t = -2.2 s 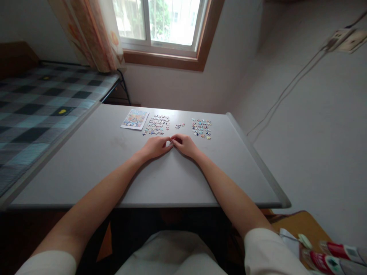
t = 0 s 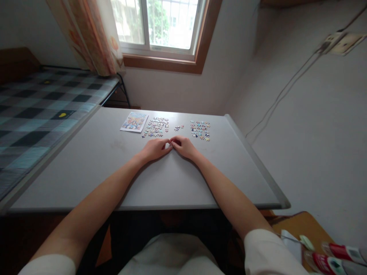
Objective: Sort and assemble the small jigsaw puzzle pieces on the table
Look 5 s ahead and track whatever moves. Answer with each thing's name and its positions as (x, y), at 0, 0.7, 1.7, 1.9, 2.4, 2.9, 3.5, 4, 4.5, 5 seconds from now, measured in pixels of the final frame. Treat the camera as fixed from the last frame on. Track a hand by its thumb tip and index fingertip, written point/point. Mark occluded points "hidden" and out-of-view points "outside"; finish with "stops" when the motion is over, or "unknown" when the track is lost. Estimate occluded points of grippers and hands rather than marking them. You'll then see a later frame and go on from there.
small jigsaw puzzle piece: (171, 142) (171, 142) (172, 140) (176, 138) (214, 129) stops
left hand: (171, 148)/(169, 147) (171, 147)/(169, 147) (170, 144)/(170, 141) (170, 145)/(171, 140) (171, 146)/(171, 144) stops
right hand: (172, 143)/(169, 143) (172, 143)/(169, 142) (172, 141)/(171, 140) (176, 137)/(174, 136) (214, 129)/(214, 128) (211, 129)/(212, 128) (211, 129)/(211, 130) (211, 130)/(210, 129) (200, 126)/(198, 124) (182, 130)/(182, 131)

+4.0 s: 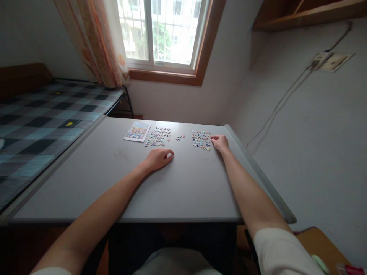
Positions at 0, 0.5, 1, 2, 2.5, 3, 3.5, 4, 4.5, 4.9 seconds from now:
small jigsaw puzzle piece: (184, 136) (184, 136) (184, 138) (176, 150) (174, 151) stops
right hand: (211, 140)/(211, 138) (201, 136)/(199, 134) (183, 140)/(183, 141) (175, 151)/(177, 149) (173, 151)/(173, 150) stops

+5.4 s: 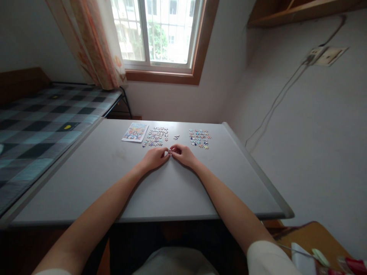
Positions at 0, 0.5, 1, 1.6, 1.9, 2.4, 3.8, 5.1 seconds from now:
small jigsaw puzzle piece: (170, 151) (170, 151) (170, 151) (170, 151) (172, 150) (214, 137) (212, 141) (212, 141)
small jigsaw puzzle piece: (178, 136) (178, 136) (178, 136) (178, 136) (178, 136) (178, 136) (178, 136) (170, 150)
left hand: (170, 155)/(168, 155) (170, 155)/(168, 156) (170, 155)/(167, 156) (170, 155)/(167, 156) (170, 155)/(169, 154) (169, 156)/(171, 148) (170, 156)/(171, 154) (169, 154)/(168, 154)
right hand: (171, 153)/(169, 151) (171, 153)/(169, 151) (171, 153)/(169, 151) (171, 153)/(169, 151) (172, 150)/(171, 148) (214, 135)/(213, 134) (180, 136)/(180, 136) (171, 150)/(170, 151)

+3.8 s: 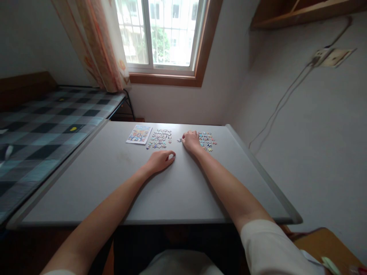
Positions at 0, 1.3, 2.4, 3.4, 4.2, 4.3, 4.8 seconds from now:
small jigsaw puzzle piece: (182, 138) (174, 153) stops
right hand: (183, 138)/(183, 139) (174, 152)/(174, 153) (175, 152)/(175, 155) stops

